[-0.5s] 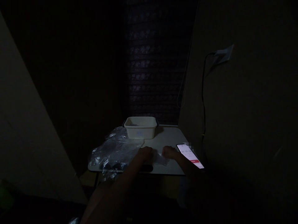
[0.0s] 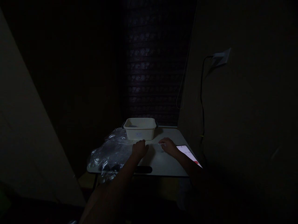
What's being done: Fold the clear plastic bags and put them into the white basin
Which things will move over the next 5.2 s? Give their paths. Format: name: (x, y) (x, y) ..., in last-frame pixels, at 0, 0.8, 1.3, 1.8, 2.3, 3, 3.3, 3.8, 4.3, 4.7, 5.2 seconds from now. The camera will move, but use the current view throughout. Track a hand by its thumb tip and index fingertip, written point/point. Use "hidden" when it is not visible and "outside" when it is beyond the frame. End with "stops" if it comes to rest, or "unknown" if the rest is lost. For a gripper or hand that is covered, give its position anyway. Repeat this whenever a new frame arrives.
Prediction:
small folded clear plastic bag: (155, 148) (163, 169) stops
left hand: (148, 146)/(145, 143) (169, 183)/(161, 158) (167, 179)/(161, 158) (165, 179)/(161, 158) (168, 183)/(162, 159) (167, 182)/(162, 159) (169, 180)/(162, 158) (164, 177)/(162, 159) (164, 170)/(162, 158) (163, 174)/(161, 158) (164, 175)/(161, 157)
right hand: (162, 146)/(158, 144) (162, 176)/(159, 158) (162, 177)/(160, 158) (162, 176)/(159, 158) (163, 180)/(160, 158) stops

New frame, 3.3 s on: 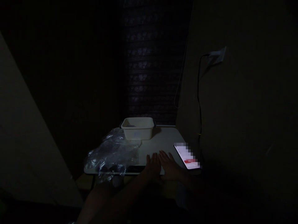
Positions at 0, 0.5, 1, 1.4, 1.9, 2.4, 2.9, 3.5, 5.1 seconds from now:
small folded clear plastic bag: (162, 168) (161, 169) (161, 169) (161, 169) (161, 169) (161, 168) (160, 169) (160, 169) (156, 158)
left hand: (166, 179)/(160, 157) (162, 177)/(160, 158) (161, 169)/(159, 157) (161, 173)/(159, 157) (162, 174)/(159, 157) (162, 176)/(159, 156) (161, 176)/(159, 157) (160, 172)/(158, 156) (149, 153)/(147, 155)
right hand: (161, 180)/(158, 156) (161, 180)/(158, 156) (160, 181)/(158, 156) (160, 181)/(158, 156) (160, 180)/(157, 156) (160, 180)/(158, 155) (160, 180)/(157, 157) (160, 181)/(158, 156) (162, 153)/(161, 154)

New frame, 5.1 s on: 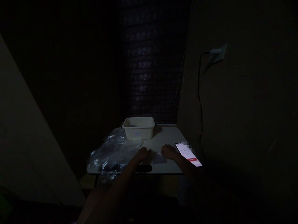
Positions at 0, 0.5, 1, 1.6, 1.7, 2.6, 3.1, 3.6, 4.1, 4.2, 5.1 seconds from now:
small folded clear plastic bag: (157, 157) (157, 156) (155, 153) (154, 126) (152, 122) (146, 134) hidden hidden hidden hidden hidden
clear plastic bag: hidden hidden hidden (131, 149) (131, 149) (131, 149) (131, 149) (128, 153) (135, 153) (140, 153) (148, 149)
right hand: (163, 152)/(163, 153) (161, 151)/(160, 151) (155, 150)/(154, 151) (155, 124)/(154, 125) (152, 121)/(151, 122) (146, 129)/(144, 129) (149, 128)/(148, 128) (136, 158)/(137, 157) (143, 148)/(143, 149) (147, 145)/(147, 147) unknown

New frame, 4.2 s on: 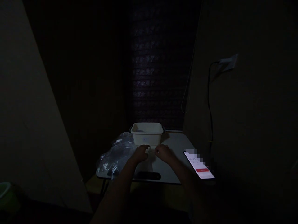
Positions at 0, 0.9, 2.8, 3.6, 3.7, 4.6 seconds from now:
clear plastic bag: (150, 159) (160, 155) (169, 164) stops
left hand: (145, 155)/(149, 146) (158, 142)/(158, 144) (162, 167)/(163, 167) (171, 173)/(169, 162) (173, 176)/(169, 164) (176, 179)/(172, 167)

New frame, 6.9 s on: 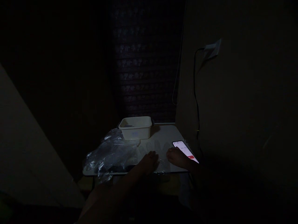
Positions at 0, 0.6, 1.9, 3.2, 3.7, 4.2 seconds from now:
left hand: (158, 163)/(158, 156) (159, 162)/(158, 154) (159, 160)/(162, 158) (161, 168)/(157, 157) (162, 168)/(157, 157) (165, 177)/(161, 157)
right hand: (168, 158)/(167, 159) (167, 157)/(166, 158) (165, 150)/(163, 154) (161, 149)/(161, 151) (168, 151)/(167, 149) (174, 148)/(171, 145)

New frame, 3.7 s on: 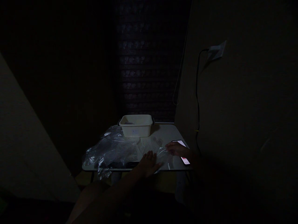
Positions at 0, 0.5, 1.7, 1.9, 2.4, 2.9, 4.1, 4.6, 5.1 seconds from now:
left hand: (161, 166)/(157, 155) (163, 174)/(161, 155) (168, 169)/(168, 167) (169, 170)/(168, 169) (169, 174)/(165, 172) (160, 160)/(160, 156) (161, 161)/(157, 151) (161, 159)/(160, 150) (162, 158)/(158, 149)
right hand: (167, 149)/(166, 148) (173, 146)/(170, 143) (170, 144)/(168, 143) (167, 143)/(165, 143) (160, 144)/(160, 145) (161, 142)/(160, 145) (162, 154)/(164, 149) (163, 156)/(163, 147) (163, 154)/(163, 145)

